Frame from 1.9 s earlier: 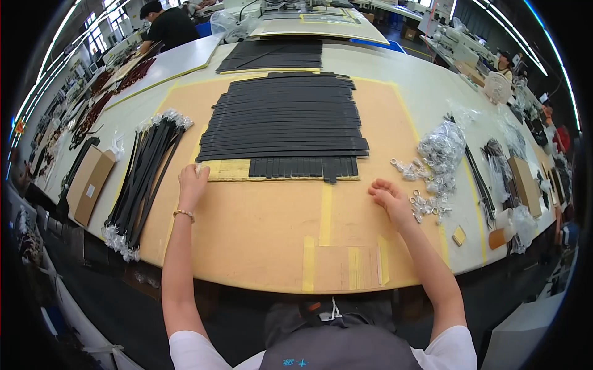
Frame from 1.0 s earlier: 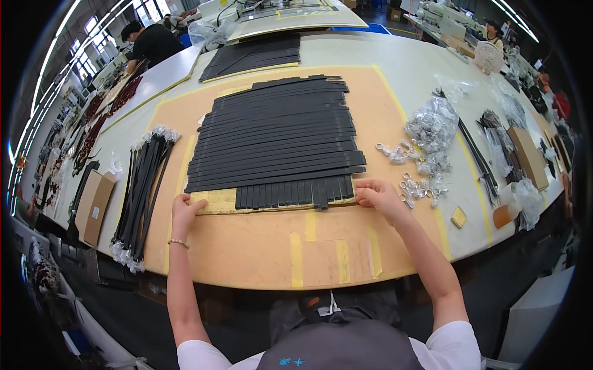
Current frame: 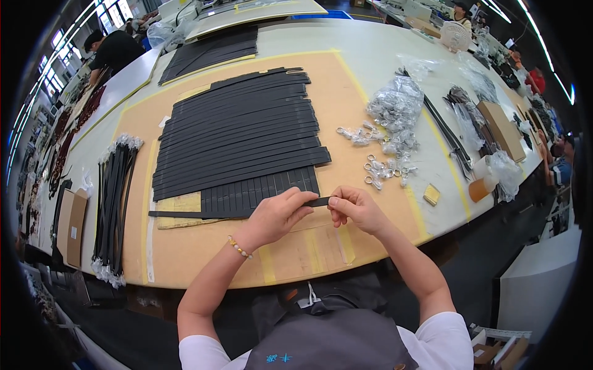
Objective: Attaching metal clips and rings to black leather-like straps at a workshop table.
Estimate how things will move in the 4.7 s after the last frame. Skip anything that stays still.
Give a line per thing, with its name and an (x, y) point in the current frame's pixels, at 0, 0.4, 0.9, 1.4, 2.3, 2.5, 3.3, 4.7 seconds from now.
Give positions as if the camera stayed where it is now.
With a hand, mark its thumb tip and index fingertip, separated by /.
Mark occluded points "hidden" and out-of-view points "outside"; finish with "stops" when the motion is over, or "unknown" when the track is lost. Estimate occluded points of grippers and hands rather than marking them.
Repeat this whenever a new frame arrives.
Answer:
black leather strap: (239, 214) (237, 218) (234, 219) (235, 224) (229, 225) (230, 226) (235, 233) (235, 228)
metal clip in plastic wrap: hidden (366, 186) (323, 176) (323, 191) (321, 212) (321, 210) (321, 211) (326, 219)
left hand: (310, 213)/(313, 196) (312, 199)/(310, 187) (303, 187)/(300, 175) (308, 200)/(305, 191) (311, 218)/(312, 207) (314, 215)/(313, 204) (311, 218)/(308, 206) (309, 222)/(318, 201)
right hand: (333, 196)/(334, 207) (366, 189)/(369, 185) (326, 169)/(322, 171) (326, 185)/(318, 184) (317, 214)/(314, 212) (315, 212)/(314, 209) (315, 210)/(320, 212) (318, 222)/(321, 222)

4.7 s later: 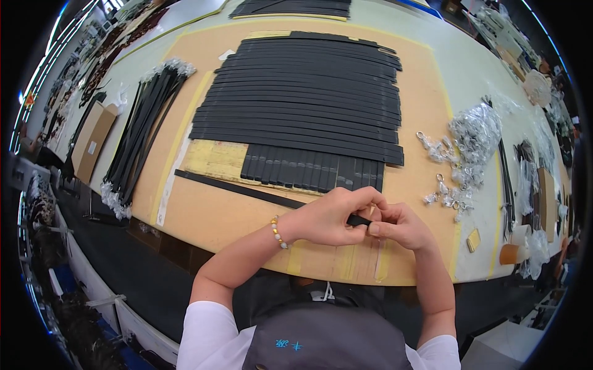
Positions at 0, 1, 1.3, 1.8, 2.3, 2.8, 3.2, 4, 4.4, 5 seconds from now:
black leather strap: (269, 197) (272, 220) stops
black leather strap: (296, 145) (266, 162) (268, 177) (279, 191) (278, 191) (278, 191) (280, 195) (275, 193) (275, 198) (274, 201)
black leather strap: (297, 138) (279, 143) (287, 149) stops
metal clip in plastic wrap: (374, 227) (392, 243) stops
metal clip in plastic wrap: hidden hidden hidden (422, 199) (407, 185) (397, 186) (396, 195) (377, 214) stops
left hand: (362, 228)/(379, 209) (370, 190)/(369, 179) (364, 189)/(365, 176) (366, 201)/(367, 186) (363, 194)/(364, 181) (361, 192)/(363, 180) (364, 200)/(366, 187) (364, 216)/(369, 207) (364, 217)/(367, 203) (363, 218)/(363, 205)
right hand: (369, 230)/(370, 230) (400, 179)/(404, 173) (402, 170)/(400, 163) (425, 202)/(428, 196) (413, 184)/(417, 176) (402, 187)/(413, 182) (401, 194)/(402, 187) (380, 215)/(375, 204) (369, 213)/(370, 211) (371, 212)/(371, 214)

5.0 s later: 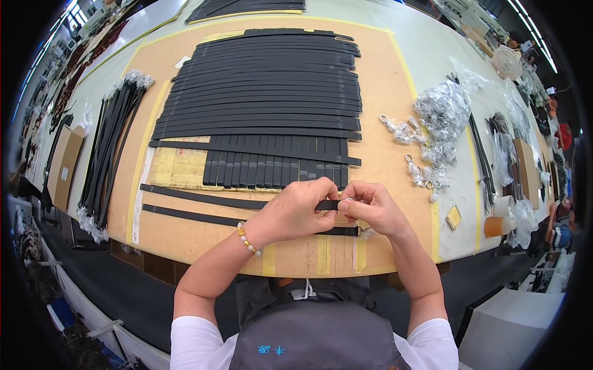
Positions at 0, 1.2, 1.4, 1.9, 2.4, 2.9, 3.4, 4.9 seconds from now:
metal clip in plastic wrap: (347, 203) (343, 212) (358, 215) (356, 219) (353, 228) (341, 228) (336, 235) (345, 222)
left hand: (334, 211)/(331, 197) (329, 218)/(342, 202) (329, 221)/(342, 200) (328, 221)/(329, 206) (324, 229)/(320, 218) (327, 233)/(321, 222) (320, 240)/(312, 227) (321, 231)/(315, 226)
right hand: (341, 204)/(342, 206) (336, 210)/(343, 214) (349, 215)/(347, 218) (348, 217)/(344, 219) (339, 215)/(345, 218) (333, 222)/(343, 224) (330, 229)/(332, 242) (339, 227)/(335, 231)

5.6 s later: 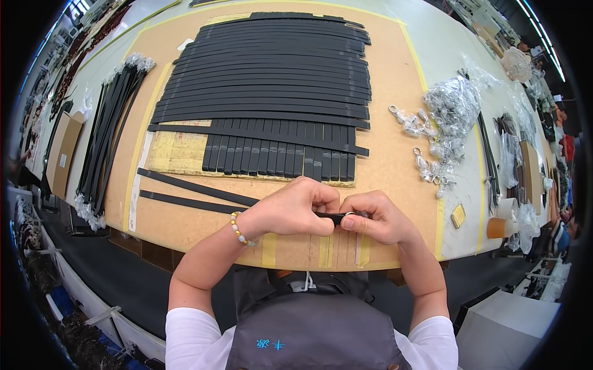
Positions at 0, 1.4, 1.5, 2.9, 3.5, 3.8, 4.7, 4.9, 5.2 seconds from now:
black leather strap: (241, 200) (232, 207) (234, 207) (232, 205) (231, 209) (240, 206) (254, 205) stops
metal clip in plastic wrap: (350, 216) (340, 217) (344, 218) (342, 216) (353, 222) (364, 215) (376, 221) stops
left hand: (326, 223)/(321, 221) (340, 215)/(325, 230) (336, 220)/(323, 234) (335, 216)/(324, 219) (343, 225)/(343, 221) (342, 217)/(345, 208) (335, 215)/(334, 210) (338, 213)/(336, 209) (333, 167)/(331, 162)
right hand: (344, 223)/(343, 225) (337, 226)/(332, 227) (339, 227)/(336, 227) (343, 215)/(349, 221) (352, 224)/(361, 229) (357, 219)/(359, 219) (388, 213)/(384, 202) (390, 211)/(385, 203) (382, 166)/(378, 160)

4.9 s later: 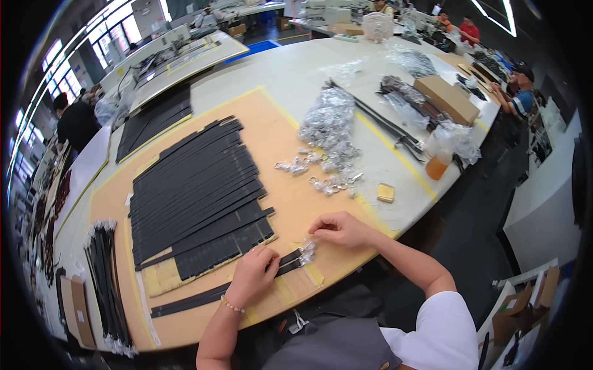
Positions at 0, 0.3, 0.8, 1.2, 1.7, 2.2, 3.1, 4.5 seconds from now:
black leather strap: (205, 240) (205, 240) (207, 238) (196, 260) (201, 266) (210, 264) (208, 263) (207, 269)
metal clip in plastic wrap: (284, 167) (284, 167) (286, 167) (262, 201) (266, 212) (272, 220) (272, 230) (280, 239)
left hand: (279, 259)/(276, 257) (256, 232)/(252, 230) (256, 218)/(247, 213) (245, 220)/(241, 212) (251, 229)/(246, 219) (259, 236)/(255, 226) (264, 238)/(259, 230) (270, 250)/(262, 240)
right hand: (319, 233)/(314, 231) (293, 209)/(290, 206) (284, 167)/(287, 164) (269, 194)/(263, 194) (270, 205)/(266, 206) (275, 213)/(270, 214) (271, 223)/(264, 221) (270, 240)/(275, 241)

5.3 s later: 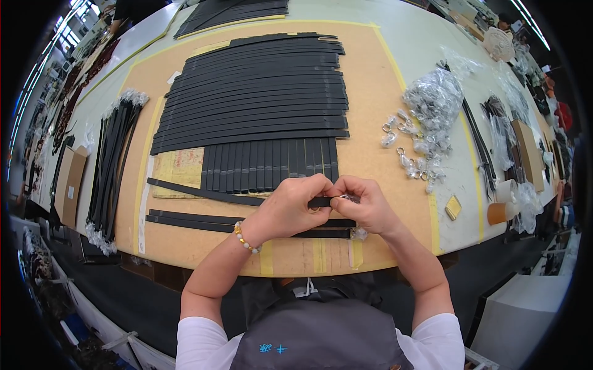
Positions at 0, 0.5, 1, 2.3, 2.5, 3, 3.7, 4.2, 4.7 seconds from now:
yellow board stacked with black straps: (252, 108) (252, 108) (252, 108) (251, 104) (250, 107) (262, 84) stops
black leather strap: (241, 200) (240, 198) (236, 198) (256, 211) stops
black leather strap: (249, 138) (249, 138) (249, 138) (249, 138) (249, 138) (256, 108) (235, 111) (226, 153) (240, 177)
metal clip in plastic wrap: (343, 198) (336, 200) (339, 202) (372, 211) stops
left hand: (331, 208)/(330, 193) (322, 208)/(321, 197) (323, 210)/(318, 196) (210, 198)/(202, 186) (210, 194)/(200, 180) (235, 189)/(230, 168) (249, 218)/(246, 183) (287, 150)/(291, 138) (323, 175)/(323, 162)
right hand: (333, 201)/(336, 202) (327, 201)/(331, 203) (322, 204)/(331, 213) (345, 191)/(352, 183) (336, 194)/(346, 185) (349, 111)/(361, 112) (326, 104)/(336, 105) (325, 142)/(327, 134) (372, 142)/(371, 143)

